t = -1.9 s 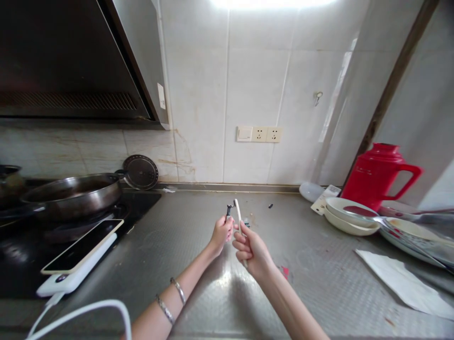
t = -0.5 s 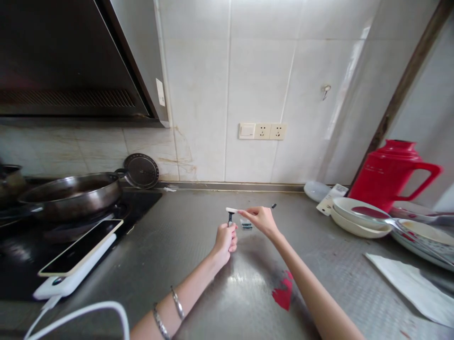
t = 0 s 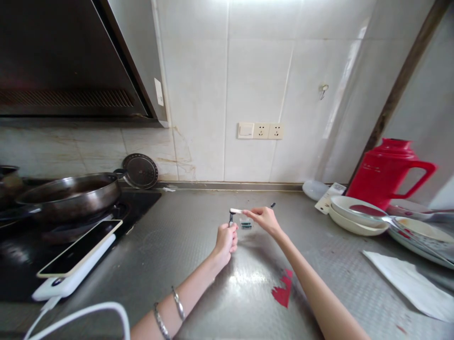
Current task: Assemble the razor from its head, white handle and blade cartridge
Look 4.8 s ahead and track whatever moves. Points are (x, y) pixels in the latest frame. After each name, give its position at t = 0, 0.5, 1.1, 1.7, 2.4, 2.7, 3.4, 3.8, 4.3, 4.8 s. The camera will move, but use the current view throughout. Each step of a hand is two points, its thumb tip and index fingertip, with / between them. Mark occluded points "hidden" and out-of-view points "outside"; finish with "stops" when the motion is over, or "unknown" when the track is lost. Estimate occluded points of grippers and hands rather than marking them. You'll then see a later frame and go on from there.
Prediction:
white toothbrush: (248, 212) (252, 213) (250, 212) (253, 212) (260, 205) (258, 205) (246, 227) (240, 239) (239, 242) (239, 242)
right hand: (246, 211)/(251, 221) (248, 212)/(253, 221) (248, 211)/(255, 221) (250, 211)/(256, 221) (260, 208)/(258, 204) (257, 208)/(255, 205) (245, 221)/(247, 229) (240, 231)/(242, 234) (242, 224)/(245, 230) (247, 220)/(245, 221)

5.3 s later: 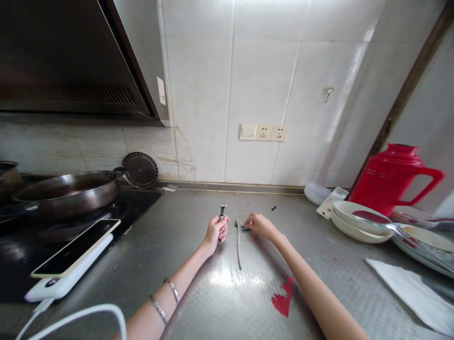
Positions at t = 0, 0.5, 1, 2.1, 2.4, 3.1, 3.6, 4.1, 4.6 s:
black and silver razor handle: (221, 218) (220, 219) (221, 219) (223, 223) (233, 223) (236, 226) stops
dark green blade cartridge: (245, 226) (246, 226) (247, 225) (240, 217) (241, 216) (236, 211) stops
left hand: (228, 217)/(228, 222) (228, 217)/(227, 222) (228, 217)/(227, 222) (224, 216)/(229, 219) (237, 226)/(236, 224) (243, 230)/(238, 228) stops
right hand: (247, 226)/(245, 227) (248, 224)/(246, 228) (248, 223)/(246, 226) (242, 219)/(239, 216) (241, 215)/(240, 210) (242, 210)/(241, 207) stops

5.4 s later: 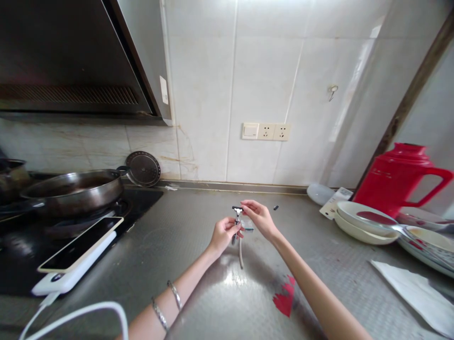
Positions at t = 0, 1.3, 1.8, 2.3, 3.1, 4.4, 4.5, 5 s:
black and silver razor handle: (236, 225) (232, 224) (232, 232) stops
dark green blade cartridge: (238, 208) (231, 207) (231, 220) stops
dark green blade cartridge: (276, 208) (276, 208) (276, 208) (276, 208) (276, 208) (258, 203) (254, 207) (247, 213)
left hand: (242, 225)/(240, 224) (215, 208)/(220, 210) (207, 209)/(212, 210) (207, 210)/(212, 210) (230, 212)/(233, 215) (237, 214)/(238, 213) (241, 216)/(242, 215) (244, 217)/(246, 217)
right hand: (244, 208)/(241, 204) (230, 224)/(237, 233) (235, 234)/(237, 236) (240, 225)/(242, 231) (285, 210)/(277, 209) (258, 205)/(256, 204) (254, 209)/(253, 208) (247, 215)/(245, 215)

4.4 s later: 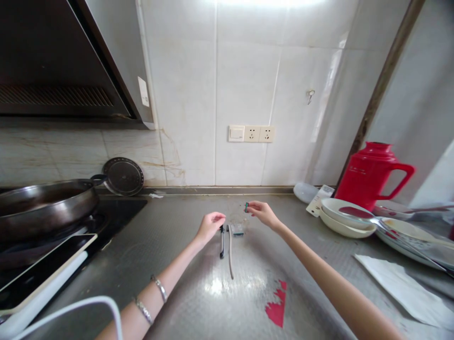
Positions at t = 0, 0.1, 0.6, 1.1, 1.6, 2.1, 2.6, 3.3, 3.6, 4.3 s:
black and silver razor handle: (222, 244) (222, 244) (222, 244) (222, 244) (222, 244) (222, 244) (222, 244) (223, 240) (229, 232) (282, 233)
dark green blade cartridge: (221, 228) (221, 228) (221, 228) (221, 228) (221, 228) (221, 228) (221, 228) (222, 224) (229, 214) (270, 215)
dark green blade cartridge: (247, 207) (243, 211) (235, 218) (233, 226) (238, 227) (238, 230) stops
left hand: (226, 220)/(227, 219) (230, 222)/(231, 221) (233, 223)/(235, 222) (231, 228)/(231, 231) (224, 226)/(221, 231) (221, 232)/(217, 237) (223, 234)/(217, 241) (224, 238)/(221, 239) (231, 231)/(227, 235) (236, 253)/(231, 256)
right hand: (247, 209)/(245, 208) (243, 213)/(242, 212) (236, 220)/(234, 220) (237, 228)/(233, 226) (243, 228)/(241, 228) (243, 231)/(239, 230) (243, 230)/(240, 229) (245, 226)/(242, 226) (237, 222)/(236, 226) (277, 226)/(274, 230)

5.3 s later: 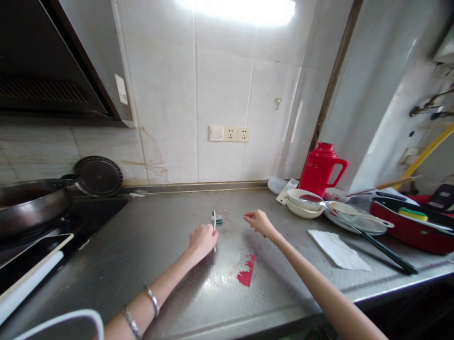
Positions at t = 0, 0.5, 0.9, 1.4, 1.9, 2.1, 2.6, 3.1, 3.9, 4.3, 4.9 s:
white toothbrush: (214, 230) (227, 224) (267, 217) (270, 227) (271, 231) stops
dark green blade cartridge: (219, 220) (219, 220) (219, 220) (217, 220) (222, 220) (234, 222) (244, 220) (275, 217) stops
clear plastic cartridge case: (219, 220) (219, 220) (219, 220) (217, 220) (221, 220) (234, 222) (244, 220) (275, 218) stops
left hand: (214, 232)/(212, 236) (231, 232)/(225, 233) (218, 225)/(217, 218) (218, 226)/(214, 211) (220, 224)/(219, 210) (231, 228)/(229, 211) (233, 231)/(231, 213) (207, 221)/(209, 217) (201, 221)/(204, 219) (182, 222)/(183, 217) (169, 225)/(170, 221)
right hand: (245, 218)/(244, 219) (225, 221)/(224, 221) (264, 212)/(264, 218) (267, 222)/(269, 227) (263, 216)/(261, 215) (248, 225)/(244, 215) (249, 229)/(244, 215) (280, 223)/(274, 212) (255, 214)/(250, 211) (228, 218)/(224, 213) (235, 219)/(233, 217)

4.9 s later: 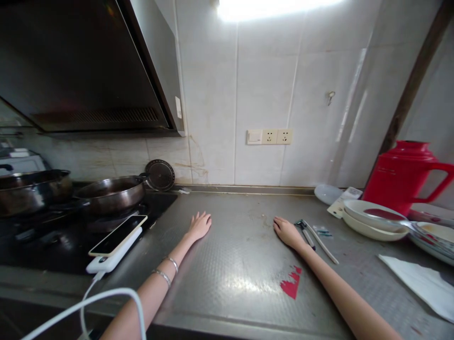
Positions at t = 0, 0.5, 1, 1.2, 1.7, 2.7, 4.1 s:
black and silver razor handle: (306, 236) (306, 236) (306, 236) (306, 236) (306, 236) (289, 214) (234, 224)
white toothbrush: (319, 241) (319, 241) (319, 241) (319, 241) (326, 248) hidden (315, 229)
dark green blade cartridge: (299, 223) (299, 223) (299, 223) (299, 223) (299, 223) (278, 202) (232, 211)
left hand: (211, 220)/(211, 216) (210, 220)/(211, 215) (210, 220)/(210, 215) (210, 220)/(210, 215) (210, 219)/(210, 215) (229, 210)/(230, 214) (235, 221)/(233, 225)
right hand: (274, 224)/(272, 222) (275, 224)/(272, 221) (276, 224)/(273, 220) (276, 224)/(272, 221) (311, 227)/(309, 227) (291, 220)/(291, 225) (311, 229)/(311, 237)

